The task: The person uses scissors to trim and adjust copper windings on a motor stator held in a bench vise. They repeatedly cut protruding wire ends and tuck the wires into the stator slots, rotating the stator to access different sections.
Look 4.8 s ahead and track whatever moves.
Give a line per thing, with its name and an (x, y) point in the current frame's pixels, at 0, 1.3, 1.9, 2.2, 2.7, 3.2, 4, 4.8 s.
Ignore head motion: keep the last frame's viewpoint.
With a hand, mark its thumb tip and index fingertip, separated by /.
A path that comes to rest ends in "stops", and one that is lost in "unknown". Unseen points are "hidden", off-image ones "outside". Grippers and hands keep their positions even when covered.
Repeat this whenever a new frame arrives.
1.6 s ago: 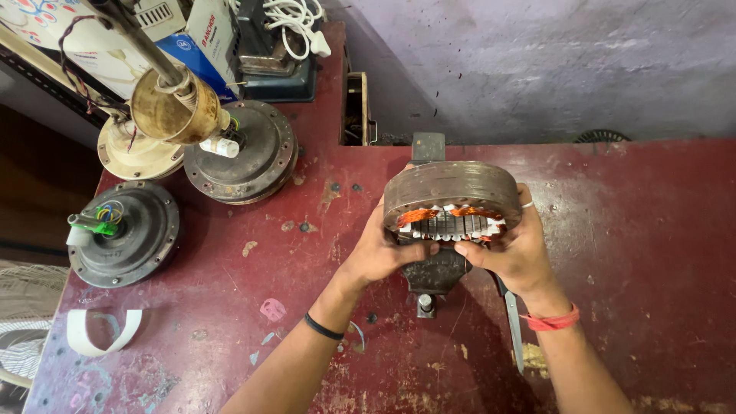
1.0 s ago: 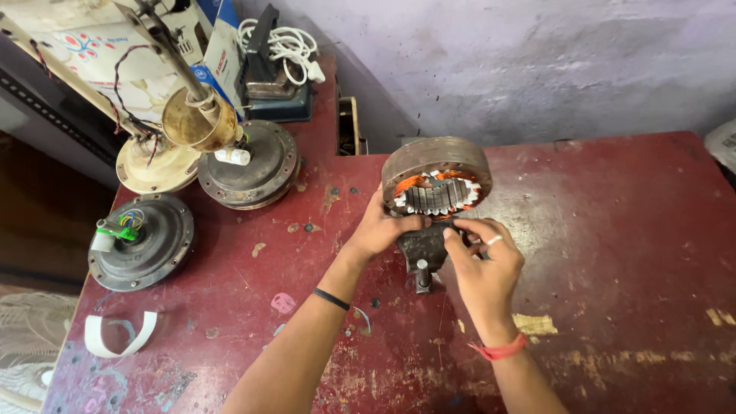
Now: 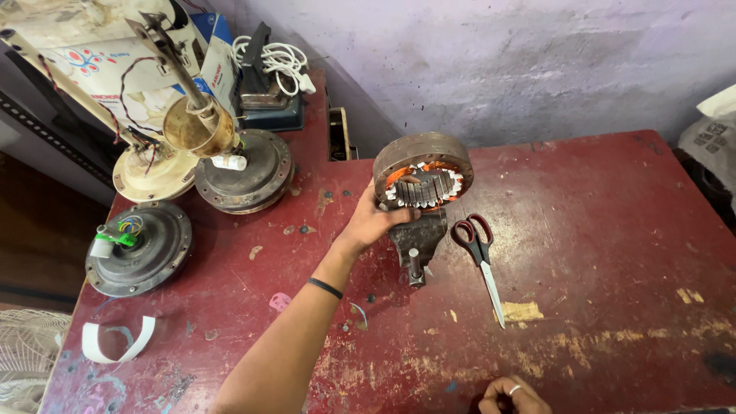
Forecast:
thin copper wire strand: (469, 334) (463, 349) (487, 237) (475, 197) (449, 194) (432, 207) (428, 210) (427, 211)
left hand: (417, 216)/(414, 183) (436, 249)/(444, 233) (432, 239)/(430, 229) (373, 224)/(367, 201) (377, 122)/(408, 152) (393, 122)/(419, 155) (391, 121)/(414, 159) (386, 149)/(404, 158)
right hand: (487, 394)/(491, 401) (478, 407)/outside (499, 239)/(510, 240) (490, 214)/(499, 222) (455, 196)/(462, 207) (429, 223)/(434, 208) stops

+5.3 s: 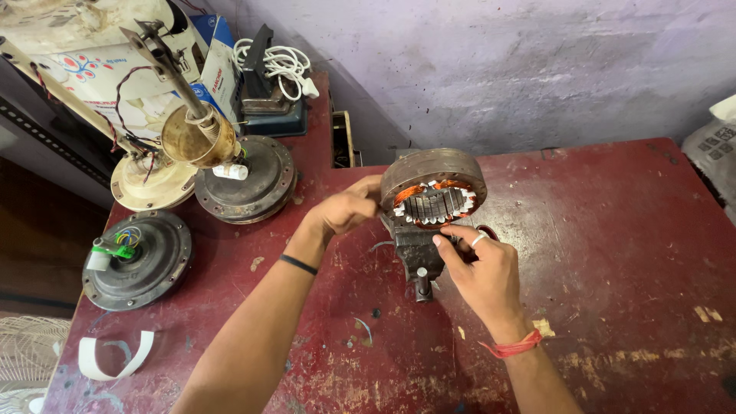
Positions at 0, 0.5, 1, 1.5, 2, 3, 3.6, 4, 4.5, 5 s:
thin copper wire strand: (442, 230) (448, 231) (454, 229) (455, 239) (454, 247) hidden hidden hidden hidden hidden
left hand: (376, 212)/(407, 186) (428, 236)/(422, 186) (422, 231)/(414, 185) (427, 231)/(417, 184) (426, 231)/(416, 185) (426, 232)/(416, 187) (422, 235)/(418, 191) (420, 233)/(413, 178) (425, 230)/(411, 178) (424, 226)/(408, 180)
right hand: (439, 240)/(444, 230) (449, 238)/(449, 238) (454, 236)/(448, 247) (458, 262)/(451, 270) (457, 273)/(450, 284) (447, 231)/(452, 184) (457, 233)/(457, 196) (456, 233)/(453, 184) (448, 231)/(446, 192) (446, 228)/(444, 183)

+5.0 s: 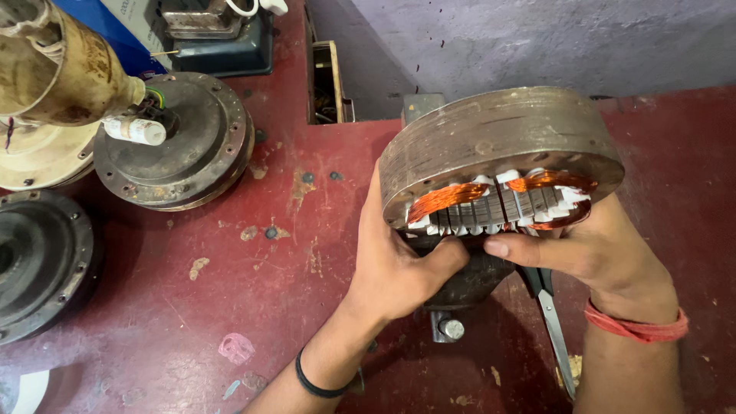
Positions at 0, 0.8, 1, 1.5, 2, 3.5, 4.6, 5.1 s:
left hand: (456, 242)/(432, 156) (443, 245)/(419, 168) (447, 252)/(414, 153) (455, 233)/(446, 156) (452, 226)/(442, 160) (449, 242)/(453, 177) (469, 247)/(446, 153) (456, 239)/(454, 181)
right hand: (497, 246)/(496, 162) (502, 250)/(504, 168) (500, 254)/(495, 164) (490, 238)/(495, 143) (491, 239)/(492, 137) (493, 240)/(496, 143) (503, 242)/(500, 160) (488, 236)/(497, 154)

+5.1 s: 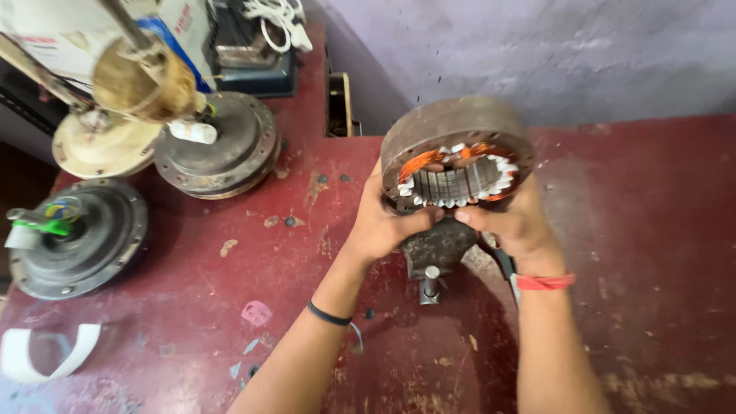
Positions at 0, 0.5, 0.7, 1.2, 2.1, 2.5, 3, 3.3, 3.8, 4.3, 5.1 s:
red and black scissors: (508, 267) (508, 267) (508, 267) (508, 267) (508, 267) (508, 267) (508, 267) (508, 267) (508, 267) (508, 267) outside
thin copper wire strand: hidden (477, 217) (479, 218) (483, 229) (483, 262) stops
left hand: (439, 216)/(438, 170) (443, 214)/(439, 166) (444, 220)/(441, 173) (443, 219)/(444, 178) (446, 220)/(447, 174) (443, 216)/(439, 171) (441, 218)/(433, 156) (445, 216)/(432, 155) (443, 219)/(437, 163) (444, 222)/(447, 173) (447, 213)/(438, 165)
right hand: (464, 214)/(471, 152) (471, 235)/(487, 213) (477, 224)/(492, 211) (483, 247)/(487, 247) (467, 210)/(531, 139) (469, 211)/(483, 157) (469, 214)/(474, 147) (472, 211)/(472, 147) (463, 210)/(476, 153) (507, 222)/(534, 170) (571, 314)/(562, 298)

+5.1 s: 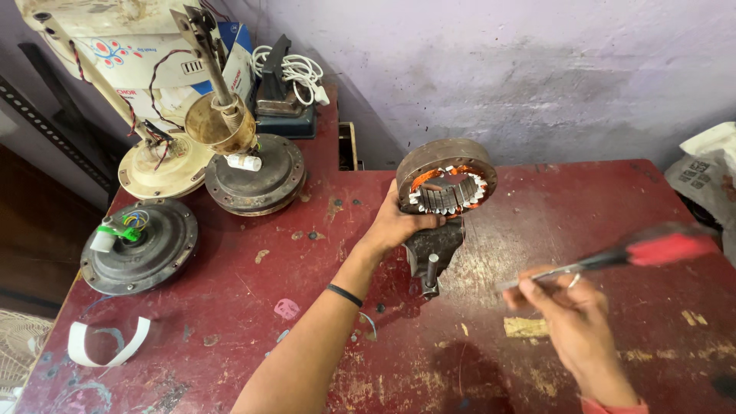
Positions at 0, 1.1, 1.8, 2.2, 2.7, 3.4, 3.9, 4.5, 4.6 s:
red and black scissors: (609, 258) (493, 186) (460, 182) (459, 182) (521, 245) (618, 159) (446, 105) (443, 105) (440, 106)
right hand: (528, 289)/(521, 279) (465, 211)/(459, 206) (460, 209)/(461, 208) (457, 211)/(457, 209) (501, 245)/(473, 226) (554, 144)/(551, 139) (445, 151)/(438, 158) stops

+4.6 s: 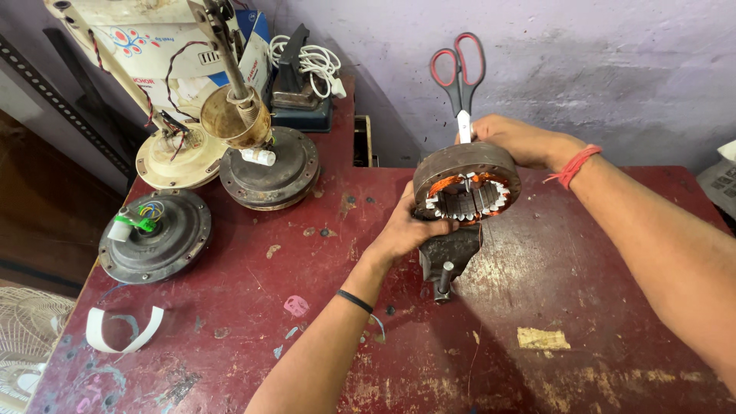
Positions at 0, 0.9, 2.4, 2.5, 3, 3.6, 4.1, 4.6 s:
red and black scissors: (462, 106) (467, 109) (449, 113) (449, 112) (500, 125) (573, 153) (549, 293) (514, 235)
right hand: (461, 154)/(460, 163) (463, 155)/(462, 165) (452, 159)/(453, 166) (453, 160)/(454, 168) (488, 156)/(484, 167) (527, 161)/(516, 158) (493, 259)/(489, 247) (476, 237)/(472, 229)

